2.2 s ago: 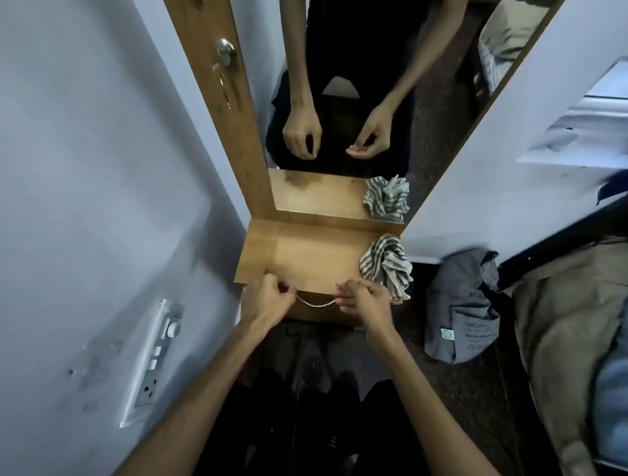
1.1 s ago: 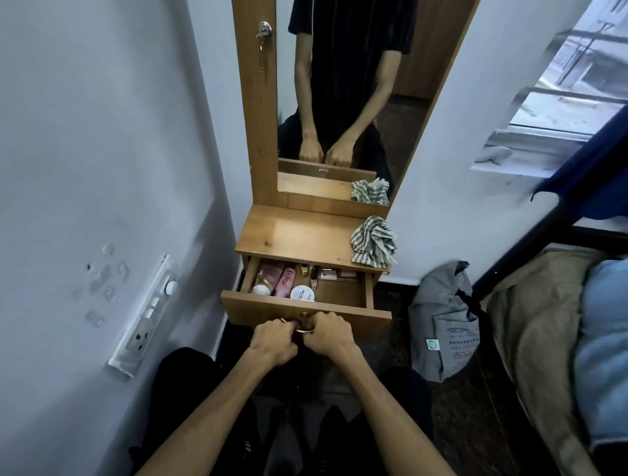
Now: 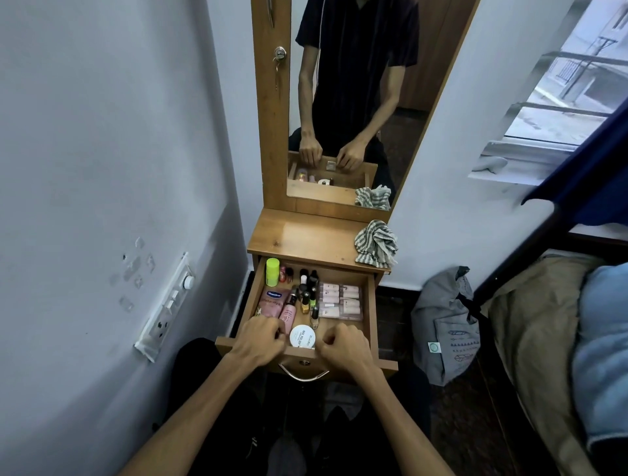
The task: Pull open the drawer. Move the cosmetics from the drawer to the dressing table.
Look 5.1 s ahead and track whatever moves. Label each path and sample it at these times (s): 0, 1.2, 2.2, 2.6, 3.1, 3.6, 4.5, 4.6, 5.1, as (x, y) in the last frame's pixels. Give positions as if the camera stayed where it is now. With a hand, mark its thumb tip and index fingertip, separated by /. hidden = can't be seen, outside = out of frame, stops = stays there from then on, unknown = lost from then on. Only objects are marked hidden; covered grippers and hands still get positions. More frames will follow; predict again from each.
clear box of pink cosmetics: (341, 301) (341, 295) (330, 266) (286, 231) (280, 220) stops
left hand: (282, 332)/(284, 331) (282, 323)/(281, 323) (290, 283)/(297, 284) (260, 238)/(267, 239) (254, 223)/(259, 224) (261, 222)/(261, 221) (310, 300)/(309, 287) stops
right hand: (319, 341)/(325, 352) (345, 300)/(342, 300) (337, 274)/(334, 279) (286, 242)/(287, 245) (276, 228)/(281, 229) (277, 226)/(278, 234) (312, 310)/(316, 308) (314, 313)/(316, 310) (317, 313)/(320, 314)

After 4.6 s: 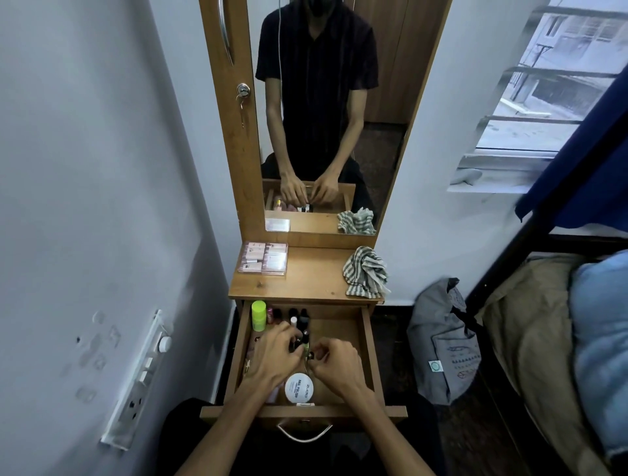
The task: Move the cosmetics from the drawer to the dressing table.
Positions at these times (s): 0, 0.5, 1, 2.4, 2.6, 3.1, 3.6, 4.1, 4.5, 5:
yellow nail polish with black cap: (297, 343) (297, 343) (295, 339) (292, 237) (292, 237) (293, 244) stops
beige nail polish with black cap: (310, 357) (313, 360) (321, 315) (299, 243) stops
green nail polish with black cap: (306, 342) (306, 342) (306, 342) (306, 342) (306, 342) (306, 342) (305, 342) (318, 332) (323, 263) (308, 245)
black cylindrical bottle: (303, 324) (303, 324) (303, 324) (303, 324) (303, 324) (303, 324) (303, 324) (304, 321) (305, 322) (297, 268)
left hand: (305, 344)/(302, 334) (303, 340)/(301, 330) (293, 331)/(292, 327) (294, 230)/(294, 224) (295, 235)/(292, 222) (295, 279)/(295, 277) (293, 323)/(295, 312) (312, 323)/(308, 312) (311, 326)/(307, 316) (298, 271)/(297, 261)
right hand: (310, 360)/(311, 355) (313, 359)/(316, 359) (325, 304)/(324, 301) (301, 236)/(302, 232) (303, 239)/(304, 236) (315, 290)/(312, 290) (308, 334)/(309, 327) (322, 319)/(326, 319) (323, 253)/(327, 252) (309, 237)/(310, 235)

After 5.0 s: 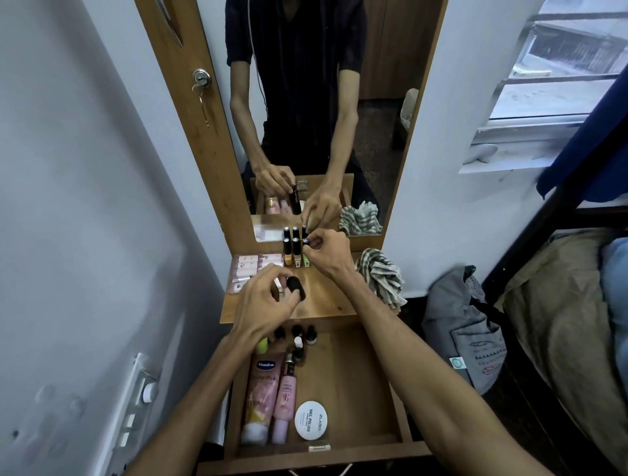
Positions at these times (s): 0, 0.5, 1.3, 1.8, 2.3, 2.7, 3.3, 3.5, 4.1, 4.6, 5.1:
black cylindrical bottle: (295, 288) (299, 261) (317, 247) stops
brown nail polish with grey cap: (298, 354) (298, 354) (298, 354) (293, 349) (295, 356) (294, 360) (313, 339) (328, 326) (336, 295) (327, 255) (301, 258)
dark nail polish with white cap: (298, 344) (298, 344) (298, 344) (298, 344) (298, 344) (298, 344) (298, 344) (297, 344) (306, 342) (297, 263) (289, 259)
left hand: (296, 293)/(293, 282) (298, 261)/(296, 249) (291, 312)/(292, 311) (301, 353)/(296, 338) (306, 361)/(296, 352) (302, 364)/(295, 358) (311, 341)/(305, 336) (301, 346)/(292, 337) (310, 343)/(305, 342) (299, 259)/(294, 262) (292, 253)/(288, 255)
right hand: (306, 246)/(308, 244) (311, 261)/(307, 246) (315, 253)/(317, 241) (314, 254)/(320, 238) (324, 259)/(325, 254) (320, 315)/(316, 312) (313, 347)/(314, 336) (326, 331)/(327, 320) (332, 299)/(335, 284) (321, 261)/(324, 249) (299, 262)/(303, 251)

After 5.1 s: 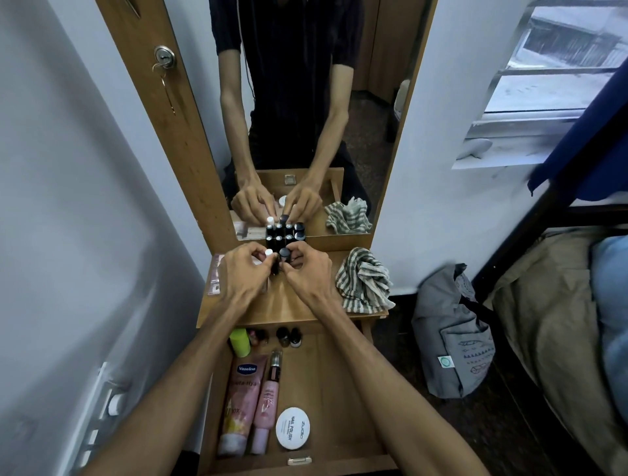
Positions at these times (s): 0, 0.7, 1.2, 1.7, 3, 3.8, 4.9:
bronze nail polish with black cap: (284, 337) (284, 337) (283, 337) (282, 337) (292, 257) (291, 260) (291, 265)
pale lilac nail polish with black cap: (295, 338) (295, 338) (295, 336) (298, 337) (304, 260) stops
left hand: (274, 253)/(269, 255) (265, 268)/(264, 264) (280, 347)/(277, 338) (286, 342)/(277, 334) (297, 258)/(291, 249) (291, 254)/(286, 246) (243, 365)/(240, 366)
right hand: (282, 263)/(286, 251) (295, 278)/(295, 269) (295, 340)/(298, 336) (296, 336)/(298, 329) (302, 253)/(304, 252) (307, 258)/(307, 256) (275, 359)/(283, 358)

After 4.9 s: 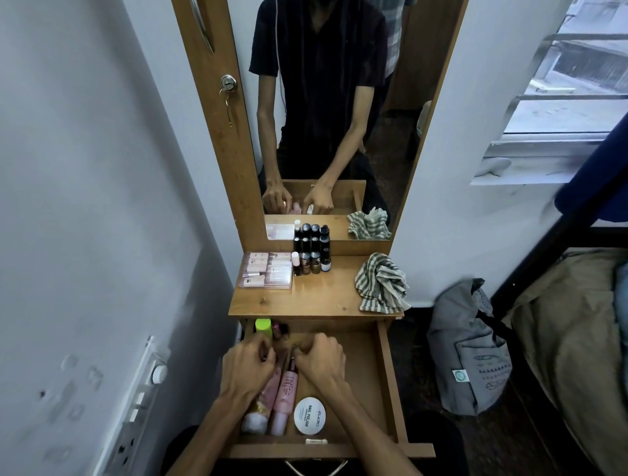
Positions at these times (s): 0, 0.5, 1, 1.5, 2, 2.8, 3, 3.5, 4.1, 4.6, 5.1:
red and pink lip balm: (277, 331) hidden hidden hidden (293, 331) (307, 266) stops
small mauve nail polish with black cap: (285, 331) (284, 331) (283, 331) (285, 332) (308, 325) (327, 264) stops
clear glass bottle with dark cap: (292, 359) (292, 359) (292, 359) (292, 359) (292, 359) (292, 359) (292, 359) (292, 359) (292, 359) (294, 356) (321, 335)
left hand: (268, 351)/(265, 352) (280, 341)/(281, 328) (277, 336)/(280, 320) (283, 335)/(282, 309) (308, 341)/(291, 338) (307, 269)/(308, 263) (310, 263)/(311, 258) (312, 265)/(311, 250) (282, 322)/(285, 319) (279, 365)/(276, 365) (273, 350)/(269, 350)
right hand: (297, 348)/(303, 350) (286, 335)/(285, 323) (284, 338)/(286, 329) (282, 340)/(291, 326) (300, 331)/(309, 327) (325, 263)/(328, 258) (324, 263)/(326, 255) (327, 268)/(330, 255) (312, 333)/(311, 332) (289, 353)/(304, 357) (314, 335)/(320, 334)

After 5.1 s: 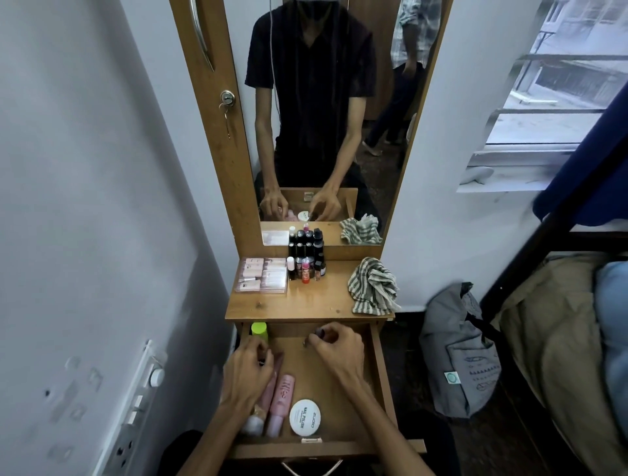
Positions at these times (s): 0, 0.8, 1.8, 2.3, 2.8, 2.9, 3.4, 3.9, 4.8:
clear glass bottle with dark cap: (316, 337) (326, 270) stops
lime green bottle: (259, 334) (259, 332) (262, 336) (284, 296) (296, 273) stops
round white jar: (304, 417) (304, 417) (304, 417) (304, 417) (304, 417) (304, 417) (304, 417) (305, 418) (323, 340)
left hand: (269, 352)/(265, 352) (273, 334)/(255, 336) (272, 338)/(260, 330) (293, 300)/(284, 286) (304, 276)/(297, 263) (302, 274)/(296, 262) (292, 277)/(287, 263) (276, 370)/(279, 368) (293, 399)/(292, 365)
right hand: (309, 337)/(315, 336) (323, 271)/(325, 265) (337, 284)/(344, 270) (324, 271)/(329, 265) (327, 279)/(332, 265) (331, 278)/(333, 265) (324, 309)/(322, 308) (299, 422)/(312, 392) (328, 338)/(336, 332)

